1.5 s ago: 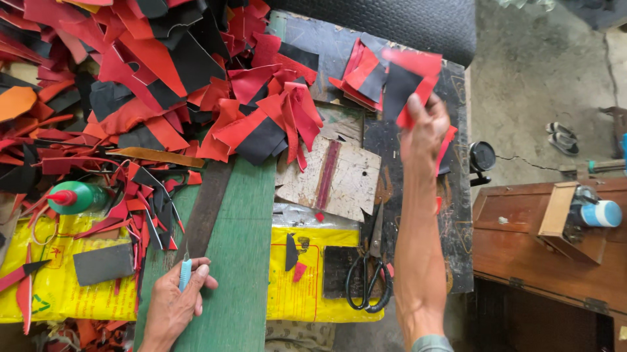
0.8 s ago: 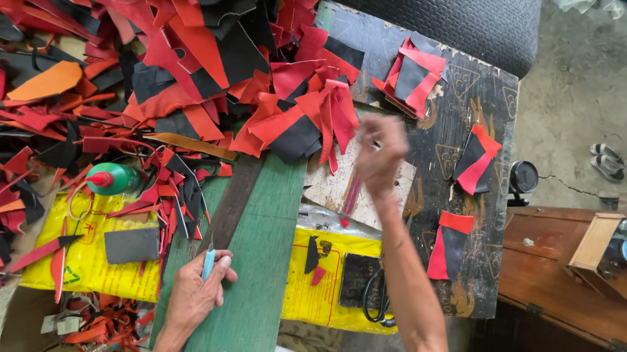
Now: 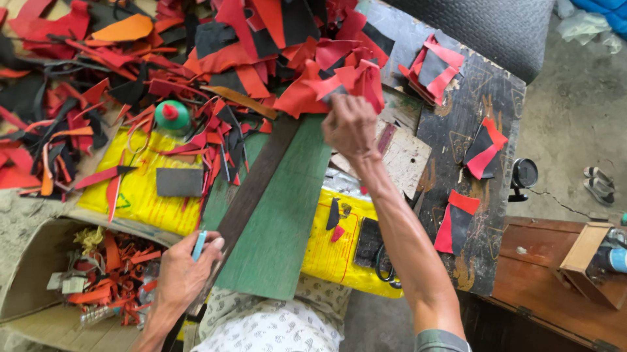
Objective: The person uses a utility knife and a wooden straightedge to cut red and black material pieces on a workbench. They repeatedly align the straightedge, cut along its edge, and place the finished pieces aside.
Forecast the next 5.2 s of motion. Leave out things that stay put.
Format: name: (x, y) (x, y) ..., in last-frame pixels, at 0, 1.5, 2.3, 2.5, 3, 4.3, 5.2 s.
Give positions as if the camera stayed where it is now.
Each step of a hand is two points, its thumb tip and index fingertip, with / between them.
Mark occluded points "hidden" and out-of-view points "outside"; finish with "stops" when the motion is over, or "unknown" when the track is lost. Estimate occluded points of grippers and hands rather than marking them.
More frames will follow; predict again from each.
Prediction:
light blue utility knife: (199, 244) (223, 292) (228, 294) (227, 295) (228, 296) (229, 297) (253, 198)
dark wooden straightedge: (245, 200) (277, 211) (282, 211) (282, 210) (282, 210) (281, 211) (275, 212)
red and black leather piece: (330, 86) (302, 187) (302, 188) (301, 188) (302, 190) (298, 189) (295, 187)
left hand: (222, 241)/(217, 236) (241, 288)/(243, 299) (247, 287)/(247, 296) (247, 288)/(246, 296) (246, 288)/(247, 299) (247, 289)/(247, 305) (253, 206)/(259, 193)
right hand: (335, 108)/(335, 97) (307, 207)/(317, 198) (306, 208)/(316, 197) (306, 208)/(316, 198) (307, 209)/(317, 199) (302, 215)/(301, 169) (280, 220)/(296, 163)

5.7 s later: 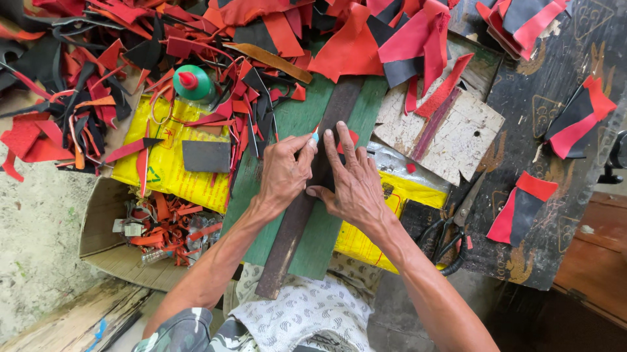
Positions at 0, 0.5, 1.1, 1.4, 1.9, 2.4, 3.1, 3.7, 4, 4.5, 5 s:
light blue utility knife: (315, 139) (314, 138) (315, 140) (309, 158) (302, 177) (296, 195) (285, 194) (314, 137) (313, 139) (310, 147) (303, 166)
left hand: (314, 142)/(319, 137) (314, 140)/(316, 140) (313, 143)/(314, 143) (307, 161)/(306, 164) (301, 180)/(301, 179) (295, 198)/(296, 195) (284, 203)/(288, 189) (313, 138)/(315, 144) (312, 141)/(311, 144) (308, 148)/(307, 152) (300, 170)/(301, 169)

